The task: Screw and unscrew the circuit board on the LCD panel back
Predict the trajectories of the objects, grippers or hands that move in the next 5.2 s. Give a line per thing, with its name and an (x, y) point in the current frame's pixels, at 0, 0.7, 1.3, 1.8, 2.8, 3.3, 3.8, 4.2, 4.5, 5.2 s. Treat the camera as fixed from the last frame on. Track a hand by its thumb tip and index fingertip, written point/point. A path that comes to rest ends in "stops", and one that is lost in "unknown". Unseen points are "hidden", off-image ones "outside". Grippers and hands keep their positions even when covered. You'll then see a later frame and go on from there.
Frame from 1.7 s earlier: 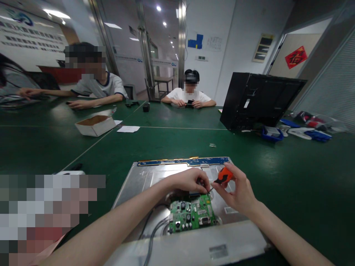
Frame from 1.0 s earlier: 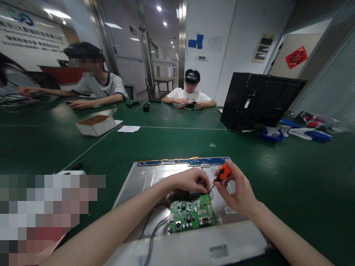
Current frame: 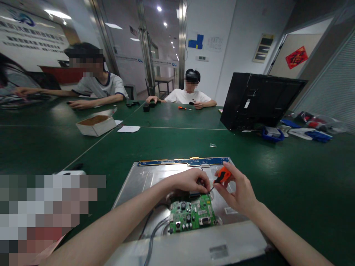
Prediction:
right hand: (218, 184)/(223, 163) (222, 182)/(224, 163) (219, 183)/(221, 168) (220, 183)/(225, 166) (222, 180)/(227, 166) (220, 181)/(228, 165) (220, 182)/(230, 165) (221, 180)/(233, 167) (224, 176)/(224, 162) (225, 178)/(225, 164)

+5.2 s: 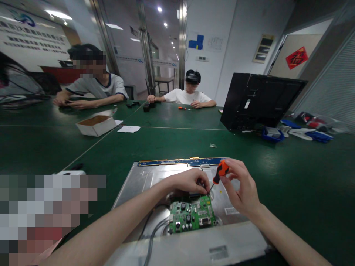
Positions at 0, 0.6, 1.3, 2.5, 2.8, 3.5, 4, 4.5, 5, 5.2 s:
orange and black screwdriver: (220, 172) (227, 176) (230, 178) (222, 175) (229, 178) (226, 177) (220, 176) (226, 177) stops
right hand: (225, 178)/(225, 164) (222, 180)/(234, 168) (222, 180)/(238, 172) (227, 180)/(229, 167) (222, 182)/(238, 172) (220, 184)/(234, 169) (224, 182)/(226, 168) (222, 182)/(229, 169) (222, 182)/(237, 173) (222, 181)/(234, 168)

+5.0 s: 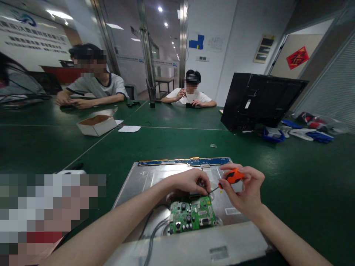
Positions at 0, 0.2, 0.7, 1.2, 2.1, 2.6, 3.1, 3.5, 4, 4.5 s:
orange and black screwdriver: (230, 178) (228, 177) (230, 180) (221, 174) (223, 174) (221, 173) (226, 176) (223, 174) (222, 174) (225, 177)
right hand: (222, 182)/(237, 173) (223, 181)/(235, 168) (221, 183)/(237, 172) (228, 178)/(224, 162) (223, 181)/(229, 161) (226, 180)/(224, 162) (220, 181)/(229, 165) (226, 181)/(228, 161) (226, 181)/(228, 161) (220, 182)/(229, 165)

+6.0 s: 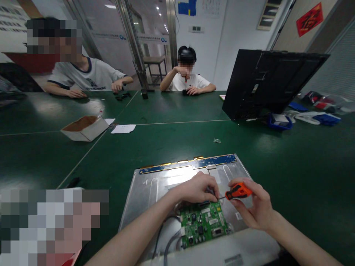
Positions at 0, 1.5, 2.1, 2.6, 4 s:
orange and black screwdriver: (236, 192) (235, 187) (231, 187) (232, 184) (244, 186)
left hand: (216, 203)/(218, 201) (216, 200)/(218, 200) (216, 201)/(219, 200) (218, 202)/(218, 201) (206, 175)/(209, 176)
right hand: (235, 199)/(244, 182) (232, 192)/(243, 178) (237, 193)/(237, 178) (238, 191)/(238, 175) (248, 194)/(258, 176)

